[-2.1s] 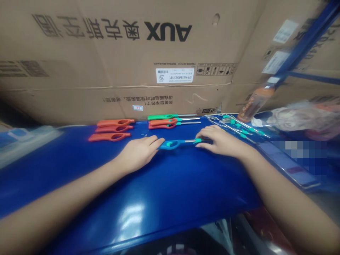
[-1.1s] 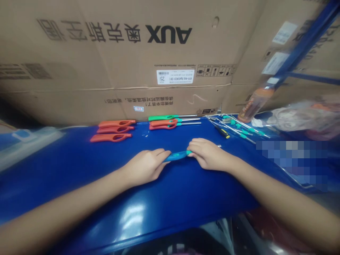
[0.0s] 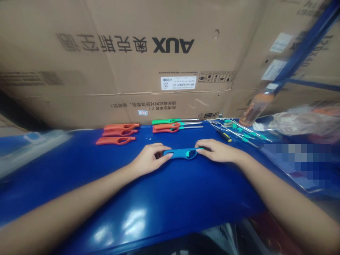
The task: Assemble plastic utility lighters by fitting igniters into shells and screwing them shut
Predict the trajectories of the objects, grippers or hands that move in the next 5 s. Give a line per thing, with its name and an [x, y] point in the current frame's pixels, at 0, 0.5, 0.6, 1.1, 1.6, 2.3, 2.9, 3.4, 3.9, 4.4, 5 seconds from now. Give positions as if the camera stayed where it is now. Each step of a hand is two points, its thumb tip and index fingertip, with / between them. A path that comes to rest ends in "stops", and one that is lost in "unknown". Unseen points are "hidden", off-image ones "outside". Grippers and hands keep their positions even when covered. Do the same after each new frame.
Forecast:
blue utility lighter: [185, 154] [189, 155] [189, 155] [189, 155] [189, 155] [189, 155] [189, 155] [189, 155] [189, 156] [192, 160] [189, 162]
black and yellow screwdriver: [225, 135] [225, 135] [226, 130] [225, 119] [235, 112] [218, 125] hidden hidden [191, 126] [198, 141] [182, 148]
left hand: [172, 155]/[174, 152] [152, 134]/[148, 134] [149, 133]/[146, 132] [154, 137]/[151, 137] [160, 129]/[160, 131] [183, 155]/[182, 146] [183, 155]/[182, 145] [183, 155]/[183, 146] [183, 161]/[183, 149] [183, 171]/[184, 162] [185, 173]/[186, 162]
right hand: [196, 151]/[198, 155] [219, 138]/[224, 135] [221, 135]/[224, 135] [223, 118]/[221, 118] [223, 112]/[221, 117] [212, 121]/[207, 129] [215, 120]/[209, 127] [202, 129]/[202, 124] [186, 133]/[186, 111] [184, 139]/[186, 118] [183, 146]/[186, 125]

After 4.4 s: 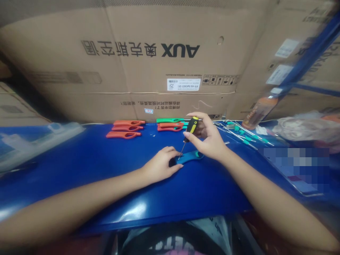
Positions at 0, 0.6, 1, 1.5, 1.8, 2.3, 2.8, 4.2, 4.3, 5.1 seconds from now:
black and yellow screwdriver: [190, 130] [189, 135] [187, 137] [188, 136] [187, 135] [189, 139] [185, 137] [185, 136] [190, 139] [184, 137]
right hand: [184, 135]/[187, 117] [183, 141]/[187, 122] [181, 142]/[184, 123] [180, 146]/[182, 124] [185, 137]/[182, 118] [185, 139]/[181, 127] [192, 132]/[180, 121] [187, 134]/[178, 122] [185, 137]/[180, 126] [190, 133]/[179, 123]

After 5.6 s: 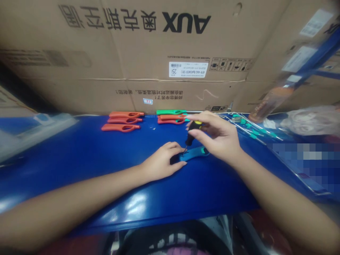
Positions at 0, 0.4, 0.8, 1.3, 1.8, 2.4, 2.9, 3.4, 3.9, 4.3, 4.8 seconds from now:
right hand: [193, 131]/[186, 120] [192, 130]/[189, 121] [188, 137]/[188, 127] [196, 132]/[179, 123] [191, 130]/[189, 121] [192, 135]/[180, 121] [192, 132]/[182, 121] [192, 130]/[189, 116] [191, 137]/[179, 121] [195, 136]/[180, 124] [193, 135]/[185, 122]

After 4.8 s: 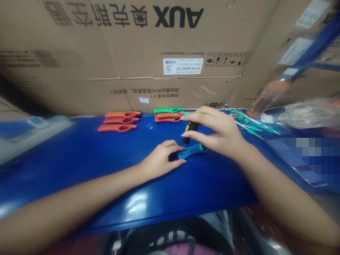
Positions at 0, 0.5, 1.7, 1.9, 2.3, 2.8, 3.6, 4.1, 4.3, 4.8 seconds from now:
blue utility lighter: [193, 149] [195, 150] [180, 114] [174, 109] stops
black and yellow screwdriver: [190, 132] [190, 135] [231, 115] [227, 122] [224, 126] stops
orange lighter shell cover half: [117, 127] [117, 127] [117, 127] [117, 127] [117, 127] [117, 130] [184, 140] [181, 139] stops
orange lighter shell base half: hidden hidden hidden hidden hidden hidden [182, 144] [179, 142] [179, 142] [183, 154]
left hand: [185, 162]/[186, 151] [186, 162]/[187, 150] [169, 117]/[170, 114] [165, 110]/[165, 108] [164, 110]/[162, 104] [128, 133]/[126, 130] [176, 146]/[177, 134] stops
right hand: [188, 133]/[180, 120] [194, 133]/[179, 128] [228, 118]/[227, 114] [224, 128]/[219, 121] [219, 131]/[215, 125] [202, 133]/[198, 132] [190, 152]/[197, 149] [190, 149]/[197, 143] [190, 142]/[196, 142] [193, 149]/[204, 150]

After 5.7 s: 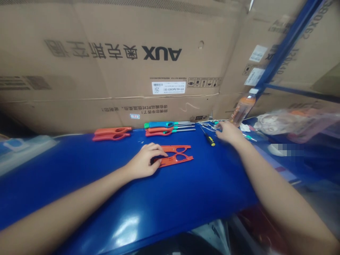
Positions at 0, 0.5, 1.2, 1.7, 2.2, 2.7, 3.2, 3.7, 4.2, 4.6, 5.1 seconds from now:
orange lighter shell base half: [174, 160] [176, 160] [169, 157] [167, 159] [168, 160] [168, 160] [169, 160] [170, 160] [170, 160] [170, 160] [170, 163]
metal igniter tube with wires: hidden [222, 130] [197, 131] [187, 147] [186, 150] [186, 150] [188, 155] [188, 157] [187, 158] stops
left hand: [160, 160]/[168, 158] [165, 158]/[168, 152] [160, 162]/[161, 159] [163, 155]/[165, 146] [162, 151]/[166, 146] [164, 155]/[167, 152] [160, 155]/[164, 155] [163, 159]/[166, 158] [163, 159]/[166, 158] [163, 159]/[167, 159] [165, 162]/[168, 162]
right hand: [217, 131]/[216, 128] [220, 136]/[220, 133] [194, 132]/[193, 135] [184, 149]/[185, 150] [183, 153]/[185, 151] [184, 153]/[177, 149] [186, 159]/[182, 157] [186, 160]/[184, 161] [185, 159]/[182, 161] [182, 160]/[183, 162] [183, 161]/[185, 162]

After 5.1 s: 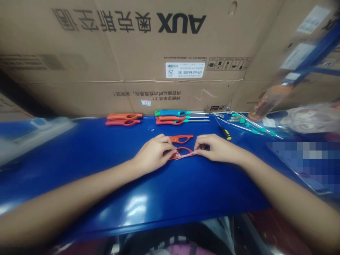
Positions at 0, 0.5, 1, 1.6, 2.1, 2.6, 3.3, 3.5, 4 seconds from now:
orange lighter shell base half: [180, 153] [180, 153] [181, 153] [181, 153] [180, 153] [180, 153] [181, 158] stops
metal igniter tube with wires: [198, 152] [199, 151] [199, 152] [200, 151] [200, 151] [200, 152] [207, 154] [209, 155] [210, 156]
left hand: [175, 151]/[178, 152] [175, 152]/[177, 154] [176, 152]/[176, 154] [174, 154]/[177, 154] [174, 152]/[177, 154] [171, 156]/[169, 158] [181, 162]/[180, 159] [181, 162]/[182, 155] [182, 162]/[183, 156]
right hand: [194, 152]/[196, 154] [195, 153]/[197, 154] [195, 152]/[197, 154] [196, 152]/[198, 153] [196, 152]/[199, 154] [196, 153]/[199, 154] [187, 156]/[185, 157] [188, 154]/[187, 156] [189, 154]/[189, 157]

